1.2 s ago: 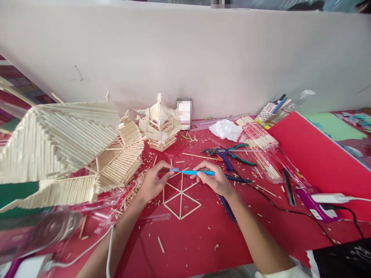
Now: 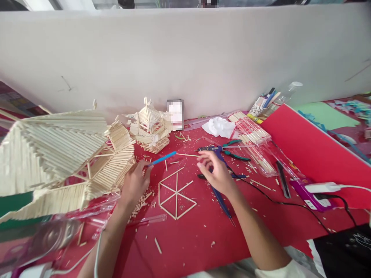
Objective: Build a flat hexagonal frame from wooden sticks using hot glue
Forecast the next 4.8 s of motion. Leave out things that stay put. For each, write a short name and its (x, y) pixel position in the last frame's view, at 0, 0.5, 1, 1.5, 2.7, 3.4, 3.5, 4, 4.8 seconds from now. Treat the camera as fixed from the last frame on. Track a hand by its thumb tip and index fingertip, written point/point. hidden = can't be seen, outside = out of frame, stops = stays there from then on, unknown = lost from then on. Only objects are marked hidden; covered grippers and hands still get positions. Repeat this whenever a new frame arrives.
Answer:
light blue pen: (163, 158) (153, 159) stops
dark blue cutting pliers: (219, 193) (219, 193) (216, 180) (192, 189) (164, 195) (161, 195) (160, 196) (154, 200) (154, 198)
thin wooden stick: (173, 174) (173, 174) (175, 172) (173, 171) (168, 172) (168, 173) (168, 172) (166, 172) (165, 172)
left hand: (152, 167)/(152, 166) (162, 173)/(164, 173) (171, 173)/(172, 174) (171, 172)/(172, 173) (168, 172)/(171, 172) (168, 172)/(171, 172) (168, 172)/(171, 172) stops
right hand: (197, 164)/(196, 156) (210, 189)/(215, 170) (216, 186)/(215, 173) (194, 185)/(191, 180) (182, 182)/(181, 185) (182, 183)/(180, 181) (182, 183)/(180, 181) (182, 184)/(179, 179) (181, 183)/(179, 183)

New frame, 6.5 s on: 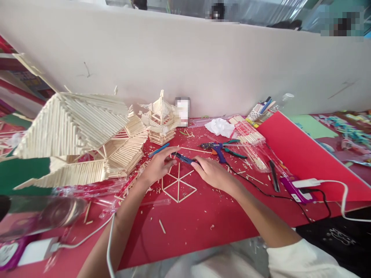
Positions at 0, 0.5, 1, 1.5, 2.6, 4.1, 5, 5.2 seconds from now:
dark blue cutting pliers: (188, 160) (183, 160) (183, 161) (183, 163) (183, 163) (184, 167) (181, 165) (181, 165)
left hand: (175, 160)/(181, 150) (174, 162)/(179, 150) (171, 162)/(178, 152) (165, 163)/(176, 153) (168, 160)/(177, 152) (173, 167)/(177, 164) stops
right hand: (192, 162)/(193, 166) (188, 161)/(192, 170) (185, 163)/(187, 168) (184, 168)/(177, 161) (183, 169)/(178, 163) (189, 174)/(182, 164) (188, 169)/(189, 171) (187, 170)/(188, 170)

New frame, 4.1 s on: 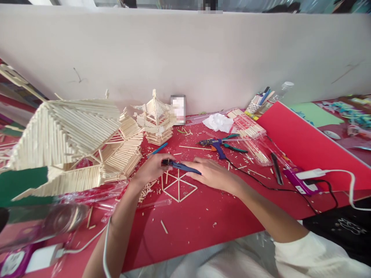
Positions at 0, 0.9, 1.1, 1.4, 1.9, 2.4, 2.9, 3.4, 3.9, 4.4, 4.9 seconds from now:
left hand: (172, 167)/(175, 164) (168, 166)/(173, 162) (169, 166)/(173, 163) (173, 166)/(177, 160) (169, 164)/(175, 159) (168, 164)/(174, 158) (170, 165)/(176, 154) stops
right hand: (188, 174)/(180, 163) (186, 168)/(188, 170) (186, 169)/(187, 169) (189, 167)/(187, 164) (189, 166)/(186, 165) (183, 169)/(182, 161) (182, 167)/(189, 169) (179, 167)/(191, 170) stops

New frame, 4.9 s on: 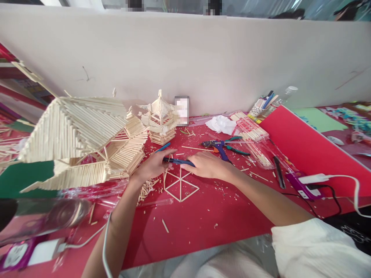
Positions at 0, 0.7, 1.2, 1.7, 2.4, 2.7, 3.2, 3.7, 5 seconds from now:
dark blue cutting pliers: (182, 162) (182, 162) (183, 158) (208, 159) (213, 172) stops
thin wooden stick: (170, 159) (170, 159) (170, 157) (162, 161) (172, 164) (171, 164) (172, 161) (171, 166) (176, 166)
left hand: (171, 164)/(178, 151) (170, 163)/(179, 152) (170, 162)/(177, 149) (169, 155)/(170, 153) (179, 157)/(176, 157) (179, 156)/(169, 151) (160, 169)/(158, 171) (163, 174)/(160, 174) (165, 172)/(168, 168)
right hand: (181, 165)/(192, 168) (181, 165)/(192, 168) (181, 161)/(193, 164) (209, 164)/(216, 160) (181, 168)/(176, 155) (172, 161)/(173, 159) (178, 158)/(177, 160) (177, 163)/(177, 165) (183, 164)/(180, 166)

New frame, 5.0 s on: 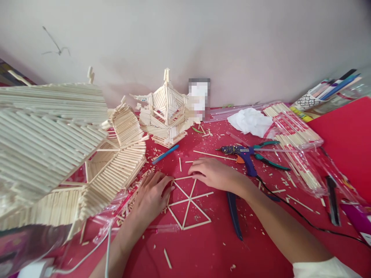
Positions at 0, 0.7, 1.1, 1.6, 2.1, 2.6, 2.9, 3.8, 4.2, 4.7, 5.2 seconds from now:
left hand: (170, 185)/(173, 181) (174, 185)/(179, 178) (176, 185)/(181, 180) (176, 185)/(179, 174) (176, 184)/(179, 176) (176, 184)/(179, 176) (176, 184)/(180, 176) (176, 184)/(180, 177) (174, 191)/(187, 182) (188, 209)/(195, 191) (186, 210)/(194, 190)
right hand: (193, 176)/(189, 178) (196, 176)/(191, 177) (195, 178)/(192, 178) (196, 177)/(194, 178) stops

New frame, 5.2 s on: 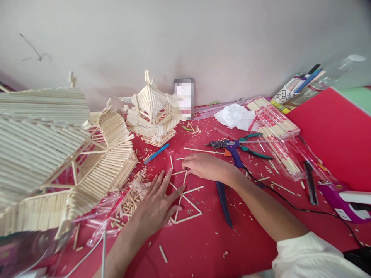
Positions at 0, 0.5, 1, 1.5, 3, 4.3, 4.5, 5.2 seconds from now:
blue hot glue gun: (231, 148) (231, 148) (231, 148) (231, 148) (231, 148) (227, 155) (204, 165) (186, 172)
left hand: (179, 205)/(185, 185) (177, 205)/(179, 182) (178, 205)/(179, 182) (179, 206)/(178, 183) (176, 203)/(177, 183) (176, 203)/(176, 182) (175, 202)/(173, 181) (157, 199)/(167, 184)
right hand: (187, 171)/(188, 174) (187, 171)/(188, 174) (187, 172)/(188, 175) (187, 172)/(187, 174) (177, 152)/(172, 154) (210, 162)/(212, 166) (193, 171)/(200, 174) (179, 178)/(184, 179)

